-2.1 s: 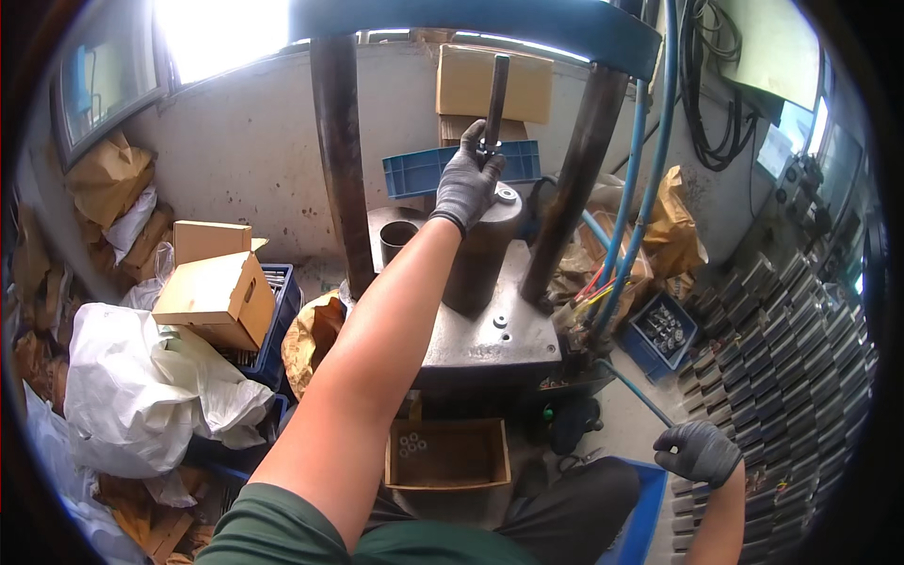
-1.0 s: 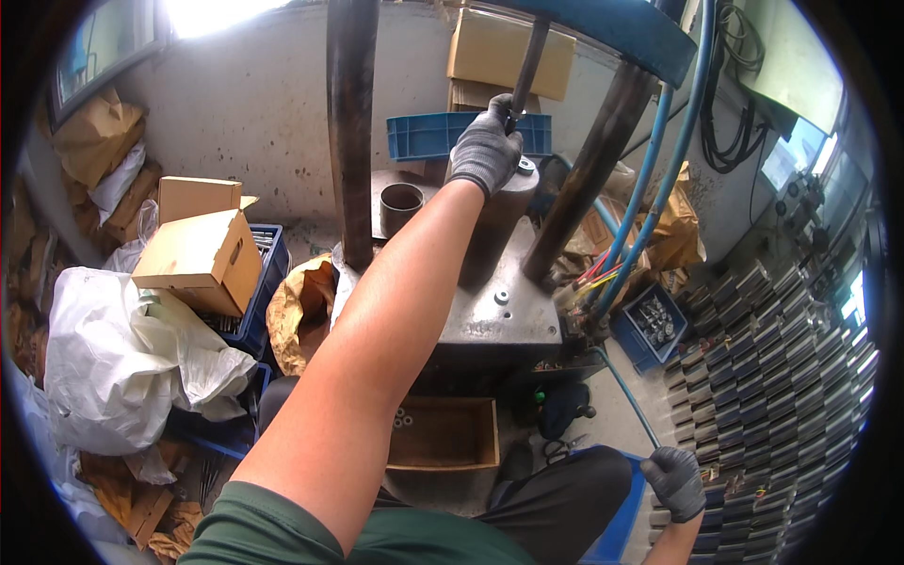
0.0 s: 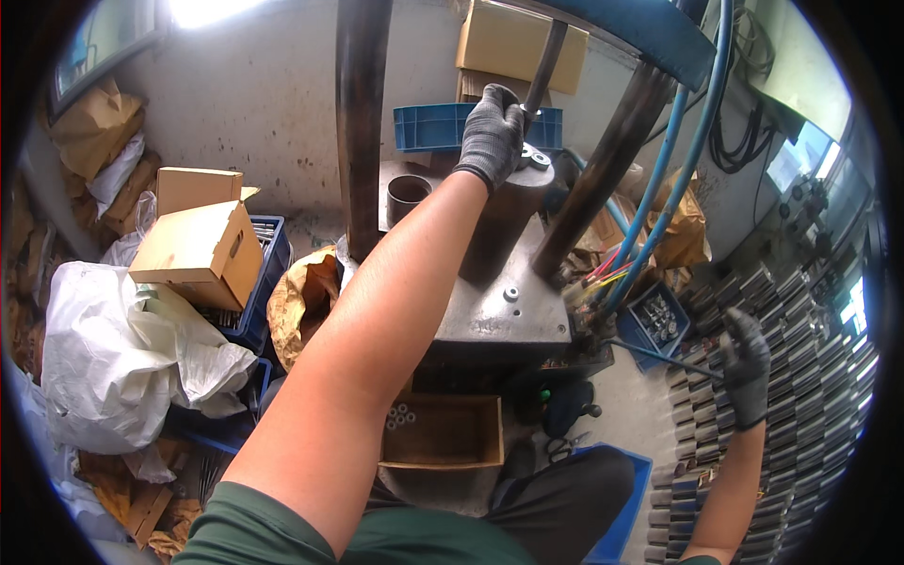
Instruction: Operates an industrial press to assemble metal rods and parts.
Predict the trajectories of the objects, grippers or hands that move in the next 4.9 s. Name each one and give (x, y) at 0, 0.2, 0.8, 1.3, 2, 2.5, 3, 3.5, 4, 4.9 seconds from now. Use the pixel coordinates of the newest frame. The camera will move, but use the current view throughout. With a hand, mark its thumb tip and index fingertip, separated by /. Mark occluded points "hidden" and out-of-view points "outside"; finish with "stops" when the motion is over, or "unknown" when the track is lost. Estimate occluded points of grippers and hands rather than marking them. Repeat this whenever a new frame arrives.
press lever with ball knob: (670, 360) (640, 395) (641, 394) (642, 396) (643, 391) (644, 388) (669, 329) (668, 326) (670, 331) (676, 394)
steel shaft with gear head: (527, 124) (524, 127) (518, 133) (518, 134) (517, 134) (518, 134) (514, 132) (511, 133) (521, 131) (521, 131)
small metal washer: (511, 294) (511, 294) (511, 294) (511, 294) (511, 294) (511, 294) (511, 294) (511, 294) (519, 323) (531, 375)
left hand: (523, 106)/(512, 102) (533, 108)/(531, 110) (518, 107)/(525, 109) (512, 108)/(524, 112) (510, 108)/(521, 112) (510, 108)/(521, 112) (509, 109)/(520, 111) (508, 104)/(501, 92) (515, 318)/(516, 292) (531, 371)/(533, 351)
right hand: (723, 342)/(727, 316) (658, 472)/(656, 461) (657, 462)/(656, 451) (658, 464)/(654, 454) (666, 452)/(663, 439) (669, 449)/(667, 436) (736, 256)/(737, 256) (721, 255)/(724, 259) (722, 272)/(726, 276) (530, 395)/(535, 368)

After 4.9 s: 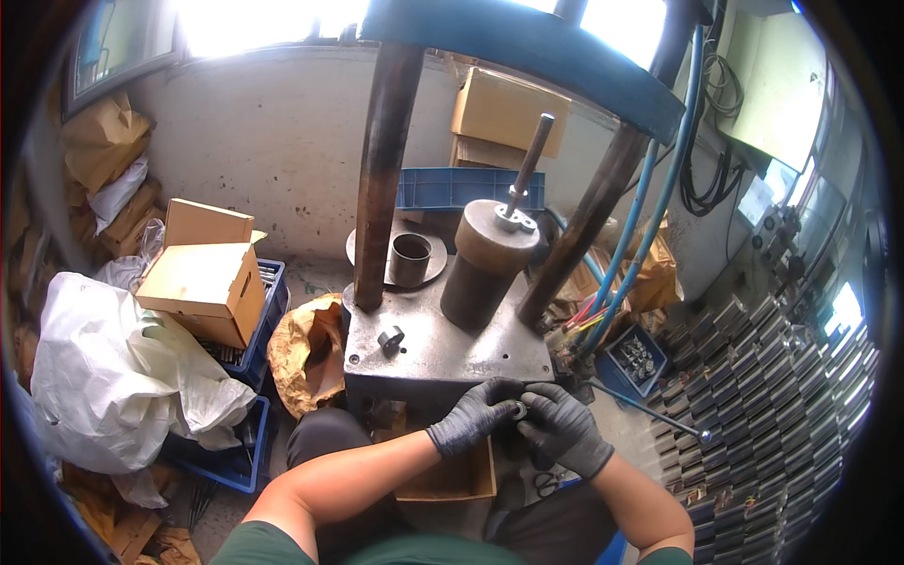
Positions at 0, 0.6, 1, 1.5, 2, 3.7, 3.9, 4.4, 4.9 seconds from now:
thick steel rod: (533, 155) (533, 155) (533, 155) (533, 155) (523, 156) (542, 131) stops
press lever with ball knob: (648, 410) (648, 410) (648, 410) (648, 410) (648, 410) hidden (620, 391) (628, 403) (627, 403)
steel shaft with gear head: (514, 199) (514, 199) (514, 199) (514, 199) hidden (532, 193) stops
small metal washer: (520, 410) (548, 250) (529, 222) hidden hidden hidden hidden hidden hidden
left hand: (521, 404)/(521, 389) (493, 371)/(498, 362) (497, 390)/(503, 383) (491, 326)/(493, 310) (517, 190)/(494, 185) (539, 168)/(524, 170) stops
right hand: (523, 423)/(526, 400) (537, 256)/(542, 240) (529, 227)/(529, 214) (514, 225)/(515, 214) (512, 225)/(511, 217) (584, 356)/(578, 347) (635, 418)/(637, 411) (650, 434)/(650, 423) (651, 446)/(645, 432)

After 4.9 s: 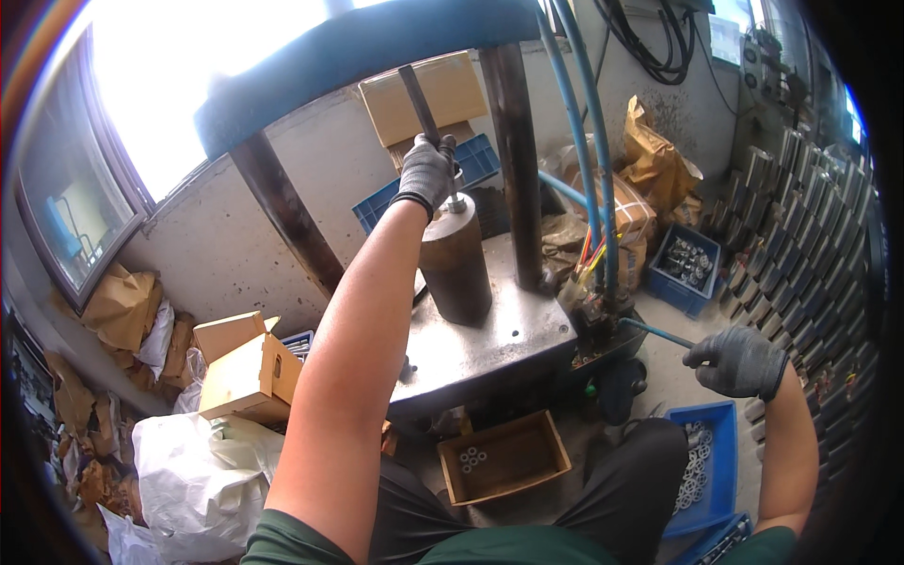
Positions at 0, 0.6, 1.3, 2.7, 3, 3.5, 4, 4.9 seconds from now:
thick steel rod: (421, 107) (427, 106) (427, 106) (430, 107) (431, 108) (431, 109) (431, 109) (456, 277)
press lever with ball knob: (662, 333) (666, 344) (668, 356) (667, 351) (669, 353) (665, 349) (673, 312) (670, 293)
left hand: (450, 136)/(441, 143) (454, 135)/(445, 144) (454, 136)/(443, 145) (456, 139)/(446, 147) (456, 140)/(447, 148) (455, 141)/(446, 151) (455, 141)/(445, 147) (472, 250)/(468, 229)
right hand: (701, 377)/(692, 361) (705, 395)/(694, 379) (701, 425)/(695, 413) (696, 414)/(693, 400) (698, 421)/(695, 409) (701, 409)/(696, 397) (710, 260)/(708, 250) (698, 217)/(695, 209)

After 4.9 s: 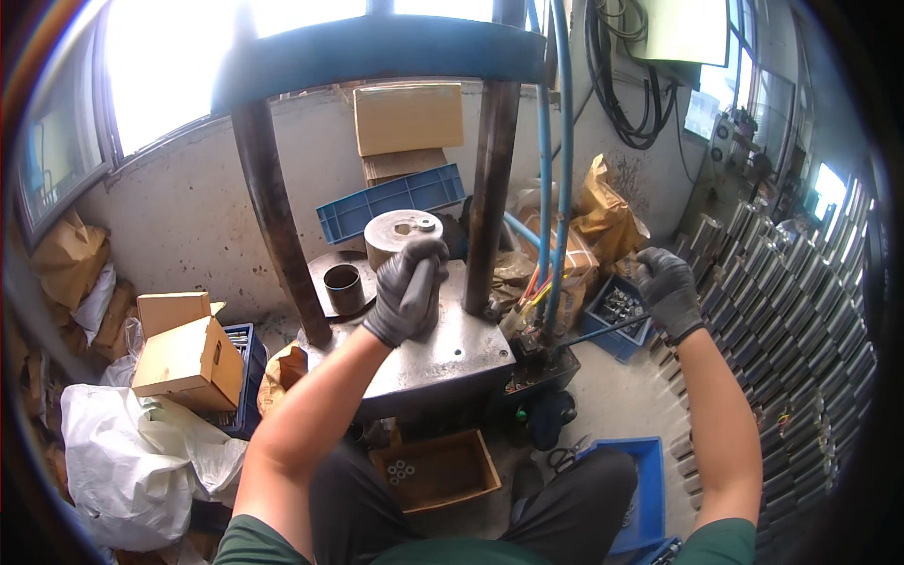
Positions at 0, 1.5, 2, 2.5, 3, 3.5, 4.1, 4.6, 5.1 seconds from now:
thick steel rod: (417, 290) (417, 358) stops
press lever with ball knob: (607, 331) (619, 361) stops
steel shaft with gear head: hidden (459, 427) (631, 450) (609, 472) (609, 472) hidden hidden hidden hidden
left hand: (438, 266)/(436, 247) (437, 433)/(450, 416) (431, 453)/(444, 443) (418, 466)/(426, 457) (419, 472)/(420, 464) (435, 483)/(432, 471) (429, 446)/(427, 431) (462, 416)/(454, 405) (497, 439)/(491, 433)
right hand: (642, 267)/(640, 260) (494, 413)/(467, 426) (645, 455)/(636, 445) (634, 555)/(629, 556) outside (652, 544)/(655, 541) (517, 446)/(503, 433) (421, 480)/(411, 470) (426, 480)/(423, 476)

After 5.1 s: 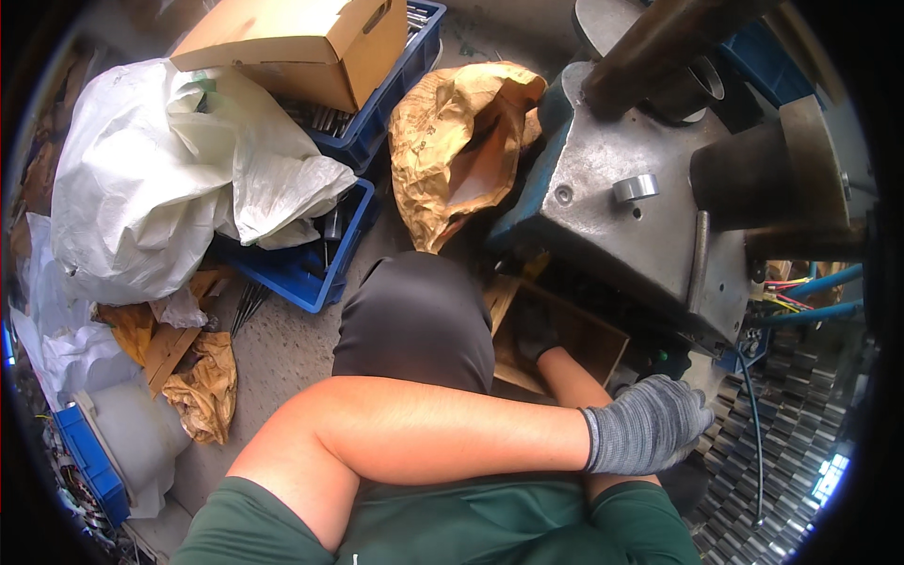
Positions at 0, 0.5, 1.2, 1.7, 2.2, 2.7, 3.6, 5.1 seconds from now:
left hand: (685, 440)/(683, 422) (683, 451)/(679, 435) (680, 449)/(676, 437) (683, 447)/(681, 430) (690, 439)/(685, 422) (688, 447)/(683, 435) (684, 443)/(680, 426) (644, 369)/(644, 351)
right hand: (519, 318)/(517, 308) (537, 336)/(539, 331) (542, 343)/(545, 326) (521, 325)/(525, 310) (516, 327)/(515, 318) (528, 338)/(530, 334) (517, 329)/(522, 327) (713, 246)/(713, 236)

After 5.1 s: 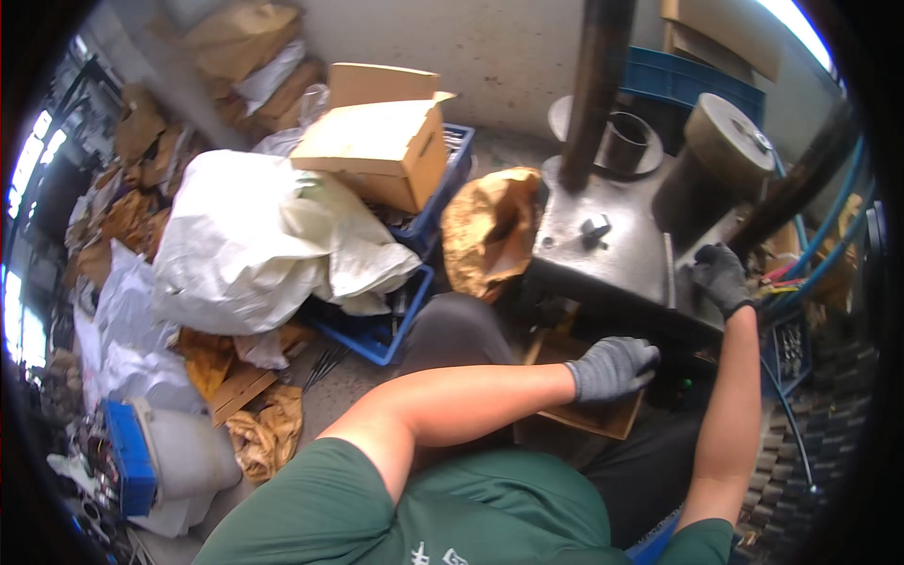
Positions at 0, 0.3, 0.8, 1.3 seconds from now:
left hand: (650, 374)/(649, 361) (633, 314)/(634, 294) (369, 380)/(364, 375) (353, 374)/(342, 367)
right hand: (700, 266)/(699, 258) (705, 261)/(707, 234) (751, 288)/(749, 273) (775, 346)/(774, 337)

